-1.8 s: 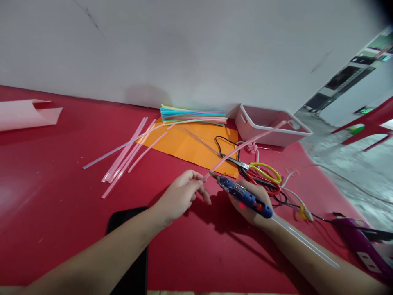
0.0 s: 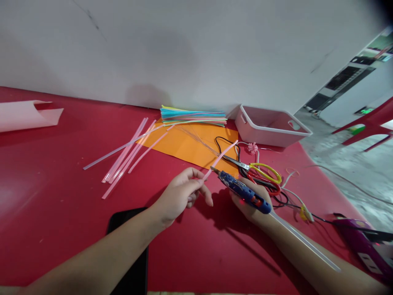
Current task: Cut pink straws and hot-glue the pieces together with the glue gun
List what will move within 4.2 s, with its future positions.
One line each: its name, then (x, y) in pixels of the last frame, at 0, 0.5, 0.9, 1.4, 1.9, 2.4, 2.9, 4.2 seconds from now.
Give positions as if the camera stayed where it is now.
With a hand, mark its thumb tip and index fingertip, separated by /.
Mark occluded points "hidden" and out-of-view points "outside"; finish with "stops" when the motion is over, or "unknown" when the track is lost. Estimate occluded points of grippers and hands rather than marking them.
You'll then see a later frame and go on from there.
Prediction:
left hand: (204, 180)/(201, 181) (203, 176)/(202, 182) (204, 173)/(204, 180) (207, 178)/(205, 181) (207, 178)/(205, 184) (208, 180)/(202, 185) (210, 182)/(203, 187) (212, 184)/(209, 183)

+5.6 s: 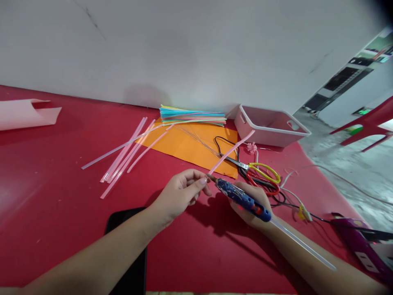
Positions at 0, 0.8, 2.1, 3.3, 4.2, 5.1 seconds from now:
blue hot glue gun: (244, 200) (245, 200) (246, 197) (245, 200) (245, 198) (252, 195)
long pink straw: (211, 172) (212, 171) (212, 173) (211, 172) (210, 174) (199, 171)
left hand: (210, 178)/(206, 185) (209, 178)/(206, 184) (209, 179)/(207, 187) (208, 178)/(206, 186) (208, 178)/(206, 186) (198, 172)/(203, 175)
right hand: (229, 198)/(230, 198) (230, 198)/(231, 197) (231, 196)/(231, 195) (231, 198)/(232, 198) (231, 196)/(231, 195) (234, 191)/(238, 194)

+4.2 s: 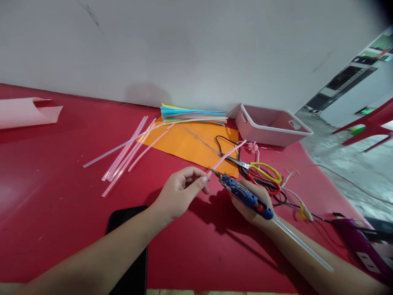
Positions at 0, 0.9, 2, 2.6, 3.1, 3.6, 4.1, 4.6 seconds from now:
long pink straw: (211, 173) (199, 169) (210, 170) stops
left hand: (209, 177)/(206, 185) (198, 170)/(204, 174) (208, 176)/(205, 185) (210, 176)/(205, 187) (210, 177)/(206, 187) (209, 177)/(206, 187) (209, 177)/(206, 187) (209, 176)/(207, 184)

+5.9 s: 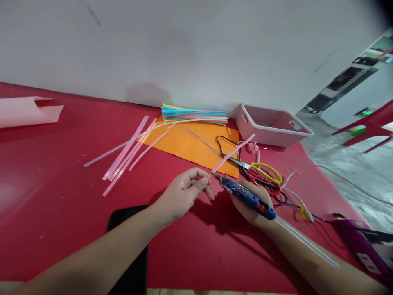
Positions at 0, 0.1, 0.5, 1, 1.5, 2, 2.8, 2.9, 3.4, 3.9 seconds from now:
blue hot glue gun: (247, 197) (248, 198) (248, 196) (248, 195) (248, 194) (248, 193) (257, 188) (255, 187) (256, 195) (258, 205)
long pink straw: (213, 172) (213, 172) (212, 173) (212, 174) (211, 174) (211, 175) (200, 180) (200, 183) (199, 178) (209, 186)
left hand: (211, 176)/(208, 185) (210, 176)/(208, 185) (211, 175)/(206, 185) (212, 176)/(206, 185) (211, 177)/(205, 185) (213, 179)/(206, 187) (201, 176)/(204, 178) (200, 176)/(206, 178) (201, 178)/(205, 178) (206, 193)/(209, 188)
right hand: (232, 195)/(232, 195) (232, 195)/(233, 195) (232, 195)/(233, 195) (233, 194)/(234, 194) (233, 194)/(234, 193) (234, 192)/(235, 193) (236, 185)/(239, 189) (236, 184)/(240, 189) (237, 191)/(241, 197) (237, 202)/(238, 201)

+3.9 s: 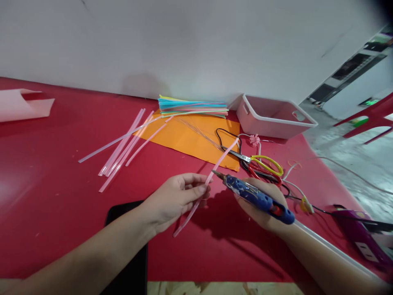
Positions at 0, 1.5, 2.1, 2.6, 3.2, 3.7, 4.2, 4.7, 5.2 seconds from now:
blue hot glue gun: (258, 198) (251, 214) (254, 213) (255, 215) (256, 213) (256, 213) (257, 212) (257, 212) (261, 209)
long pink straw: (208, 180) (207, 188) (207, 192) (207, 191) (208, 191) (209, 193) (209, 194) stops
left hand: (205, 188)/(208, 182) (208, 197)/(204, 192) (208, 196)/(197, 193) (207, 195)/(187, 189) (208, 195)/(188, 190) (209, 196)/(188, 191) (208, 197)/(189, 190) (210, 197)/(190, 191) (212, 200)/(192, 194)
right hand: (237, 196)/(238, 194) (235, 210)/(233, 206) (236, 210)/(235, 207) stops

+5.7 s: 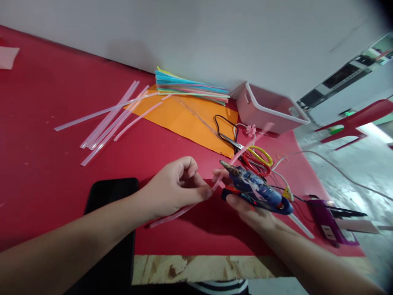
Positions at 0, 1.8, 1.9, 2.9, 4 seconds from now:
blue hot glue gun: (258, 190) hidden hidden (267, 193) (273, 182)
long pink straw: (217, 182) (218, 173) (219, 173) (224, 177) (224, 176)
left hand: (216, 190)/(190, 179) (210, 181)/(208, 184) (212, 181)/(209, 184) (198, 185)/(201, 196) (211, 189)/(208, 194)

